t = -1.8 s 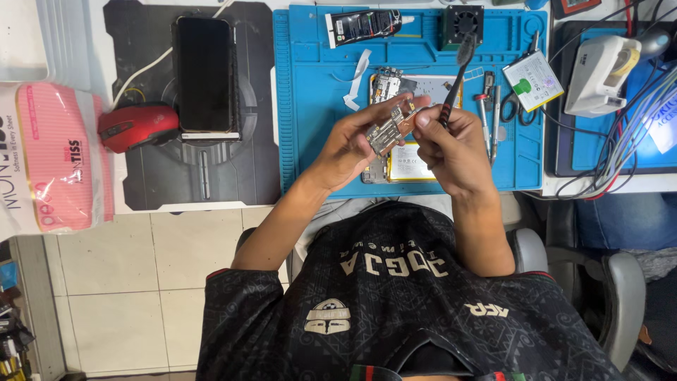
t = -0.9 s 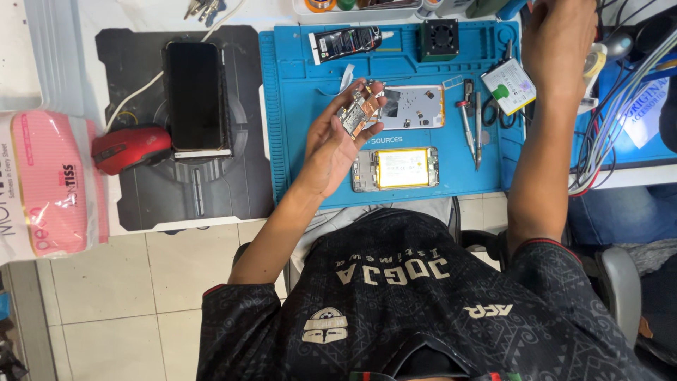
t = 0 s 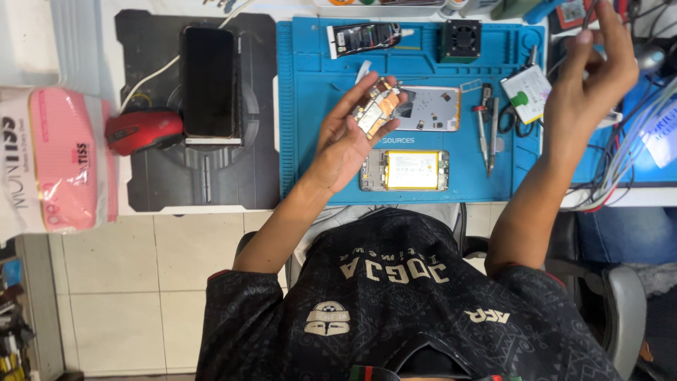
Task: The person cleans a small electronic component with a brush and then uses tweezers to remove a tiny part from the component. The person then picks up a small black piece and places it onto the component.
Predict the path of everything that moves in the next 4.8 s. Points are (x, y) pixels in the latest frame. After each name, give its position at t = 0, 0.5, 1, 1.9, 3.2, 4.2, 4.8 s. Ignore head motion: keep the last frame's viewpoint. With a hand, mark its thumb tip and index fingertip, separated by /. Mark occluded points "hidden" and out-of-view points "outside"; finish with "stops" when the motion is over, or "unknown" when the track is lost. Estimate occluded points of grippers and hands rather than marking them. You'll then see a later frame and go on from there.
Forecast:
small phone circuit board: (376, 107) (373, 101) (387, 112) (402, 125) (381, 70) (386, 72) (392, 73)
black toothbrush: (587, 19) hidden hidden hidden (620, 10) (408, 91) outside
left hand: (352, 122)/(375, 74) (334, 110)/(376, 70) (350, 119)/(390, 78) (370, 132)/(405, 90) (350, 81)/(396, 34) (359, 94)/(398, 35) (363, 89)/(402, 40)
right hand: (586, 36)/(598, 9) (559, 24)/(554, 9) (582, 20)/(582, 15) (558, 21)/outside (608, 36)/outside (411, 128)/(406, 98) (600, 14)/outside

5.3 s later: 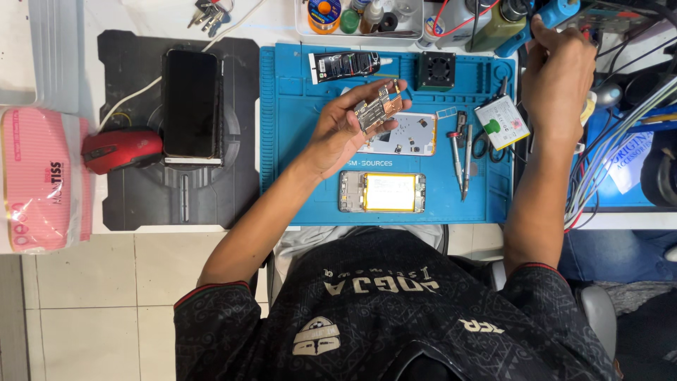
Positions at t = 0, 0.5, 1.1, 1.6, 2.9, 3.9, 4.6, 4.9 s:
small phone circuit board: (379, 107) (379, 106) (378, 105) (370, 106) (371, 102) (364, 96) stops
black toothbrush: (534, 23) (553, 20) (564, 38) (378, 146) (395, 121) (391, 139) (398, 138) (391, 135)
left hand: (351, 120)/(389, 82) (354, 119)/(390, 82) (351, 118)/(386, 81) (346, 120)/(380, 77) (345, 117)/(380, 76) (336, 108)/(368, 69) (332, 111)/(374, 70) (328, 113)/(371, 65)
right hand: (541, 49)/(537, 21) (554, 48)/(550, 19) (547, 73)/(560, 43) (388, 157)/(384, 133) (395, 150)/(390, 126) (387, 157)/(384, 131) (392, 151)/(392, 128) (398, 147)/(399, 124)

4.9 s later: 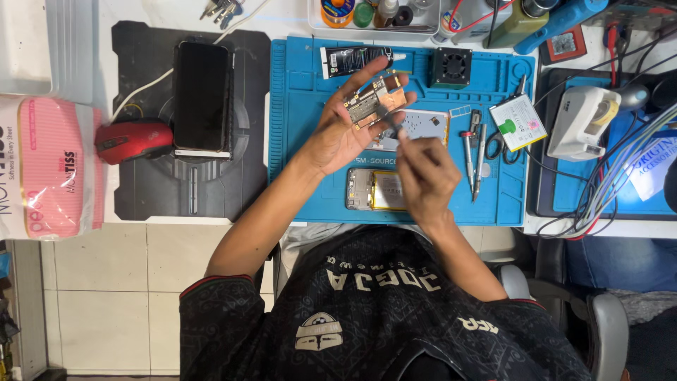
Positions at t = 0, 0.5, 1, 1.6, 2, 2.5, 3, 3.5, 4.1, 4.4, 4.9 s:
small phone circuit board: (374, 102) (381, 110) (389, 111) (390, 110) (387, 111) (385, 108) (385, 104) (384, 101) (378, 100) (379, 99) (382, 104)
black toothbrush: (401, 135) (425, 125) (430, 116) (414, 129) (417, 127) (394, 141) (403, 126) (411, 124) (390, 147) (407, 128) (408, 125)
left hand: (336, 113)/(383, 63) (349, 118)/(393, 81) (359, 120)/(395, 89) (360, 118)/(401, 88) (357, 121)/(398, 89) (358, 120)/(397, 81) (359, 121)/(398, 79) (355, 114)/(394, 75) (349, 108)/(387, 68) (352, 118)/(388, 67) (358, 122)/(392, 72)
right hand: (408, 147)/(409, 125) (418, 140)/(422, 116) (423, 142)/(424, 117) (419, 145)/(420, 118) (419, 143)/(420, 116) (399, 156)/(398, 132) (401, 150)/(399, 125) (407, 152)/(405, 128) (403, 157)/(399, 137) (401, 150)/(401, 126) (406, 153)/(402, 128)

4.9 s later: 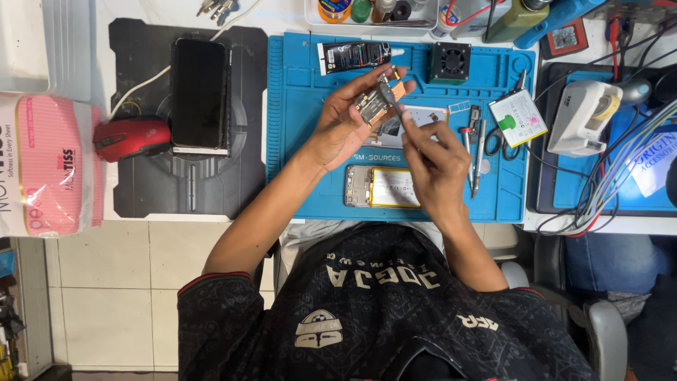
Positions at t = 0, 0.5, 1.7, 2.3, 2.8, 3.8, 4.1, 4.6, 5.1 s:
black toothbrush: (406, 120) (414, 117) (419, 125) (401, 132) (398, 133) (388, 137) (388, 136) (385, 129) (393, 126)
left hand: (355, 116)/(389, 66) (357, 120)/(397, 76) (350, 111)/(392, 82) (348, 103)/(386, 58) (345, 101)/(383, 56) (339, 104)/(381, 58) (340, 107)/(379, 58) (353, 117)/(389, 70) (354, 119)/(391, 74)
right hand: (404, 148)/(400, 123) (412, 139)/(413, 111) (423, 145)/(423, 120) (402, 150)/(400, 126) (401, 149)/(401, 125) (385, 149)/(387, 129) (382, 154)/(383, 132) (384, 149)/(384, 125) (393, 147)/(391, 121)

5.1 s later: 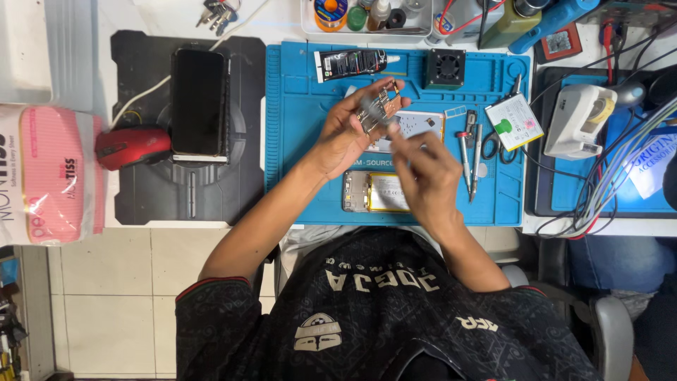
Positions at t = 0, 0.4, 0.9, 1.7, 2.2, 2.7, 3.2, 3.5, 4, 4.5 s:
black toothbrush: (394, 131) (392, 139) (407, 129) (420, 125) (423, 125) (430, 120) (421, 126) (409, 136) (399, 141) (389, 150)
left hand: (355, 124)/(391, 80) (353, 121)/(392, 81) (353, 122)/(397, 85) (358, 122)/(402, 87) (350, 118)/(396, 85) (351, 114)/(395, 86) (344, 109)/(387, 72) (340, 109)/(384, 69) (344, 111)/(380, 63) (348, 115)/(385, 66)
right hand: (393, 152)/(392, 126) (399, 150)/(395, 126) (412, 144)/(413, 119) (416, 144)/(418, 116) (424, 146)/(424, 118) (428, 144)/(429, 118) (412, 151)/(412, 128) (402, 154)/(403, 130) (396, 157)/(397, 135) (402, 160)/(396, 140)

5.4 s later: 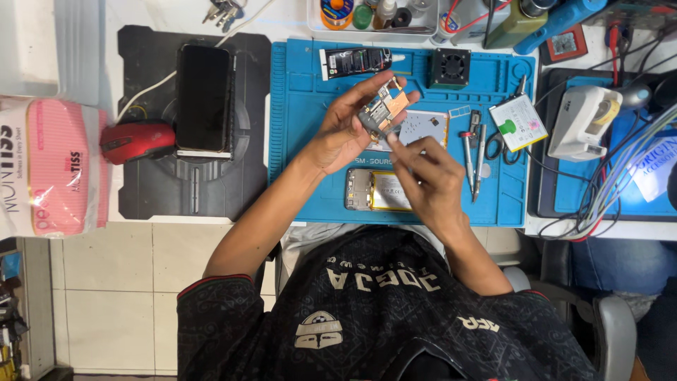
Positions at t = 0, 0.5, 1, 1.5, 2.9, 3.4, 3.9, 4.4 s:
black toothbrush: (392, 142) (401, 133) (416, 121) (416, 122) (402, 133) (418, 119) (424, 109) (435, 125)
left hand: (358, 125)/(391, 72) (357, 128)/(391, 78) (360, 126)/(394, 81) (358, 125)/(395, 81) (361, 127)/(395, 82) (355, 124)/(396, 83) (356, 120)/(393, 83) (357, 116)/(399, 88)
right hand: (398, 153)/(396, 130) (403, 152)/(401, 129) (414, 146)/(412, 121) (414, 146)/(413, 121) (404, 152)/(401, 128) (417, 142)/(416, 116) (424, 133)/(424, 108) (433, 145)/(436, 120)

